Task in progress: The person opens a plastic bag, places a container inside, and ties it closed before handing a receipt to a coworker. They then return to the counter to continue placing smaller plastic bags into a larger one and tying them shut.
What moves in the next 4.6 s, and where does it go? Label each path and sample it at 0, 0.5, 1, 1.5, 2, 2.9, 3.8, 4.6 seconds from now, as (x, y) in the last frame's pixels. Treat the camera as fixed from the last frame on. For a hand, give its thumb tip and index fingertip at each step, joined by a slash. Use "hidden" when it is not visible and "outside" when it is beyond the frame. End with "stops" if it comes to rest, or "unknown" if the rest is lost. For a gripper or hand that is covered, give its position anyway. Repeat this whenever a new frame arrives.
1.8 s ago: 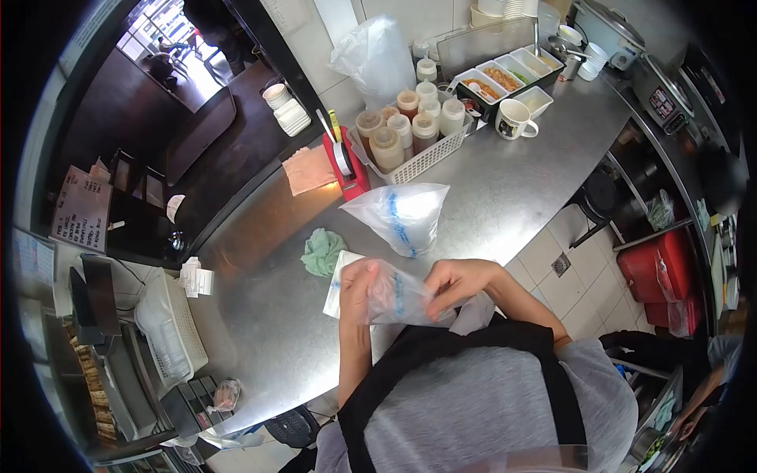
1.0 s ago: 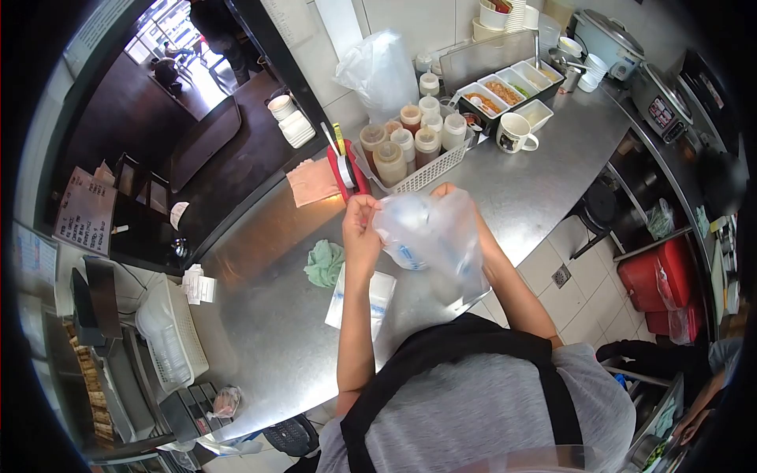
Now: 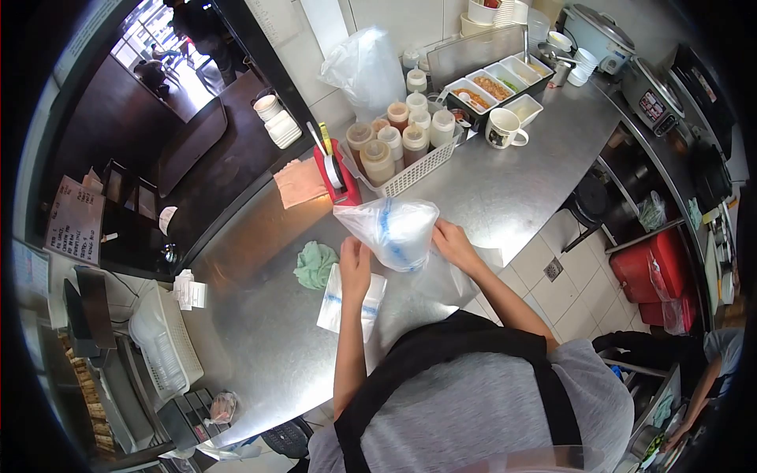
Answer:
clear plastic bag with blue print: (464, 272) (436, 298) (410, 306) (410, 323) (402, 288) (399, 229) (399, 223) (395, 222)
left hand: (367, 244)/(365, 236) (420, 277)/(419, 264) (403, 279)/(399, 272) (374, 296)/(386, 310) (375, 219)/(372, 224) (376, 260)/(373, 242) (391, 249)/(378, 233) (409, 250)/(391, 225)
right hand: (431, 224)/(436, 230) (447, 236)/(455, 257) (427, 285)/(422, 264) (445, 270)/(432, 274) (442, 223)/(436, 219) (433, 242)/(436, 225) (422, 245)/(419, 213) (398, 254)/(408, 207)

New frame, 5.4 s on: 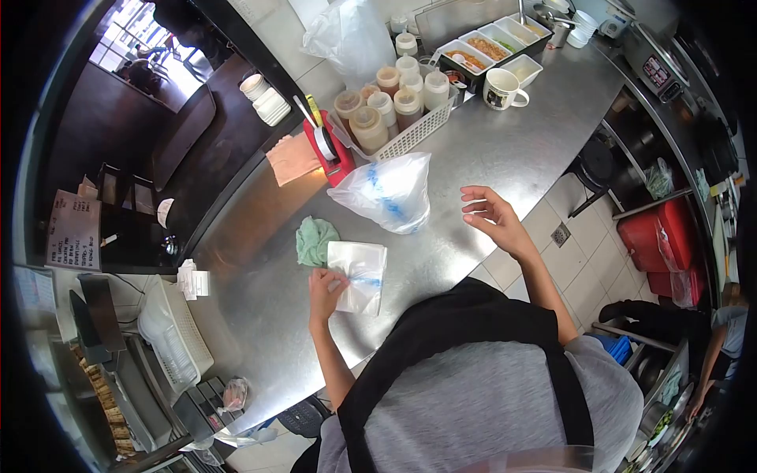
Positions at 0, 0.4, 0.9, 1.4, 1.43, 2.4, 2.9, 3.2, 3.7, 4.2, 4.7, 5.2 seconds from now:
clear plastic bag with blue print: (356, 278) (285, 282) (394, 269) (367, 272) (367, 272) (405, 300) (431, 301) (438, 295) (395, 219) (383, 197) (394, 195) (386, 193)
clear plastic bag with blue print: hidden hidden hidden (443, 223) (449, 222) (452, 300) (491, 281) (514, 267) (451, 262) (458, 247) (441, 257) (445, 244)
left hand: (344, 284)/(340, 279) (295, 274)/(285, 258) (369, 280)/(366, 254) (340, 268)/(341, 268) (336, 268)/(338, 267) (396, 278)/(390, 281) (395, 309)/(409, 312) (381, 274)/(391, 282) (360, 182)/(356, 180) (375, 202)/(374, 190) (383, 210)/(381, 199) (441, 279)/(384, 218)
right hand: (466, 220)/(464, 194) (434, 262)/(421, 228) (405, 237)/(402, 226) (454, 207)/(459, 207) (464, 205)/(468, 203) (423, 289)/(423, 287) (438, 267)/(439, 280) (478, 256)/(470, 261) (417, 154)/(420, 149) (412, 179)/(414, 173) (420, 186)/(423, 180) (461, 181)/(443, 185)

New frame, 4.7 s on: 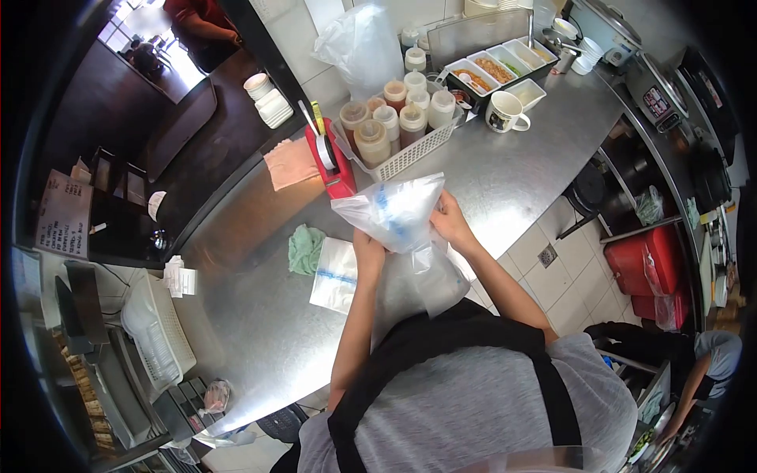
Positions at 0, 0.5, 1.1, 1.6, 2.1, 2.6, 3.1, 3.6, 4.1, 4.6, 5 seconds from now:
clear plastic bag with blue print: (435, 276) (445, 271) (431, 300) (441, 317) (426, 261) (394, 216) stops
clear plastic bag with blue print: hidden hidden hidden hidden hidden hidden hidden hidden (346, 277) (349, 278) (308, 265)
left hand: (381, 225)/(379, 213) (437, 300)/(387, 237) (404, 270)/(398, 275) (404, 290)/(409, 306) (363, 201)/(366, 204) (382, 217)/(379, 204) (371, 223)/(361, 204) (417, 241)/(400, 209) (310, 263)/(298, 250) (345, 290)/(339, 282) (295, 278)/(297, 266)
right hand: (420, 205)/(423, 199) (466, 207)/(446, 208) (437, 288)/(425, 261) (458, 261)/(452, 284) (442, 180)/(437, 171) (418, 203)/(417, 196) (422, 205)/(425, 190) (397, 245)/(408, 188) (431, 256)/(443, 210) (465, 236)/(473, 203) (467, 234)/(466, 203)

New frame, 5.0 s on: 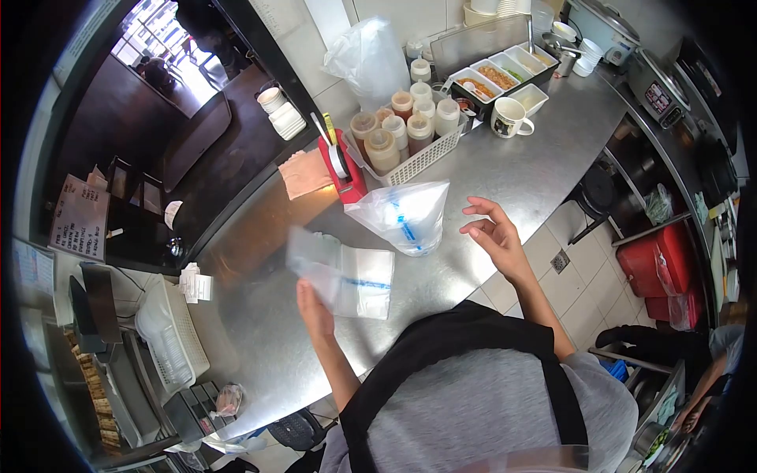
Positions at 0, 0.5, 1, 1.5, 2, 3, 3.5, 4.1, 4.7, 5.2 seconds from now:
clear plastic bag with blue print: (322, 270) (404, 297) (405, 296) (361, 293) (410, 301) (457, 270) (411, 219) (419, 199) (411, 211) (411, 211)
clear plastic bag with blue print: hidden hidden hidden (508, 267) (468, 311) (463, 272) (460, 255) (460, 254) (401, 336) (275, 439)
left hand: (309, 281)/(311, 269) (347, 315)/(372, 278) (400, 282)/(383, 291) (313, 283)/(314, 286) (407, 285)/(388, 288) (417, 258)/(419, 262) (382, 203)/(374, 197) (393, 218)/(386, 209) (419, 327)/(355, 311) (270, 441)/(263, 433)
right hand: (472, 232)/(470, 203) (414, 282)/(406, 265) (419, 289)/(421, 276) (523, 208)/(523, 203) (424, 314)/(415, 302) (477, 204)/(482, 216) (426, 185)/(428, 188) (430, 197)/(435, 180) (359, 303)/(360, 319) (137, 413)/(120, 410)

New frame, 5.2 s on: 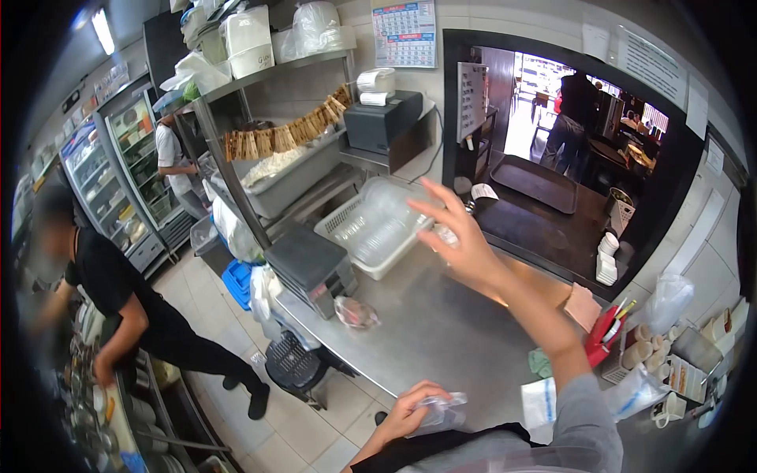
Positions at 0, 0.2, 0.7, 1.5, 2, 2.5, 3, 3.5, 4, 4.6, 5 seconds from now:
clear plastic bag with blue print: (441, 412) (355, 391) (310, 340) (273, 293) (206, 332) (197, 351) (178, 352) (181, 354) (184, 343) (186, 345) (244, 353)
white paper receipt: (375, 82) (375, 82) (363, 82) (228, 257) (173, 321) (164, 339) (146, 345) (148, 339) (152, 326) (160, 332) hidden
white paper receipt: (374, 99) (374, 99) (377, 127) (383, 176) (524, 212) (530, 222) stops
white paper receipt: hidden hidden hidden (375, 100) (375, 100) (375, 100) (369, 94) (342, 78) (428, 51) (416, 75) (361, 196)
left hand: (428, 405)/(445, 398) (340, 374)/(351, 381) (311, 320)/(319, 319) (226, 266)/(214, 265) (176, 324)/(170, 325) (156, 355)/(159, 344) (144, 380)/(142, 348) (144, 377)/(144, 346) (142, 357)/(148, 330) (146, 356)/(156, 333) (232, 292)/(236, 273)
right hand: (423, 236)/(414, 204) (373, 131)/(372, 115) (367, 93)/(375, 90) (397, 180)/(400, 173) (525, 221)/(535, 218) (439, 143)/(436, 138) (368, 101)/(368, 100) (364, 99)/(341, 94) (467, 76)/(426, 55) (459, 101)/(418, 86) (403, 251)/(385, 255)

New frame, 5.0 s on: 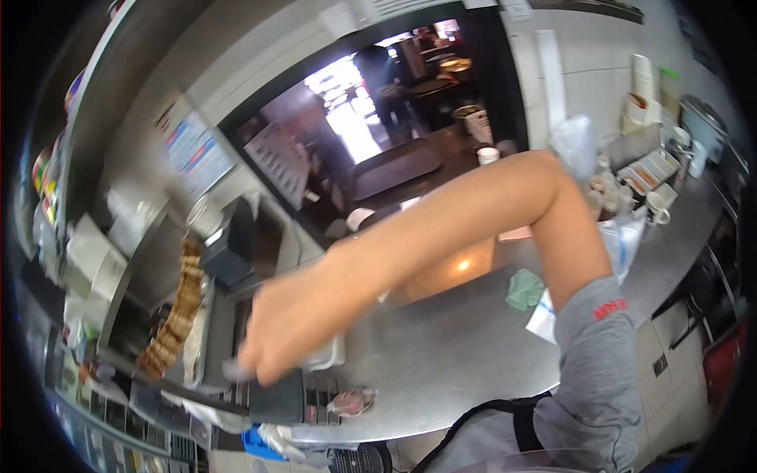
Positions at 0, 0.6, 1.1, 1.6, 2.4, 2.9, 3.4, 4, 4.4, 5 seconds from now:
clear plastic bag with blue print: outside (482, 287) (533, 289) (575, 271) (676, 151) (713, 191) (713, 184) (727, 186) (714, 182) (686, 214)
white paper receipt: (239, 369) (504, 175) (538, 13) (534, 9) stops
white paper receipt: hidden hidden (212, 228) (212, 228) (212, 228) (207, 231) (217, 208) (400, 204) stops
left hand: outside/(237, 464) (486, 274)/(483, 275) (538, 277)/(535, 277) (587, 274)/(566, 270) (360, 223)/(347, 211) (229, 226)/(217, 228) (243, 208)/(224, 209) (423, 208)/(411, 199) (501, 266)/(499, 259) (553, 262)/(541, 253)
right hand: (301, 383)/(294, 396) (525, 157)/(510, 145) (551, 21)/(541, 12) (542, 34)/(529, 19) (687, 163)/(681, 153) unknown

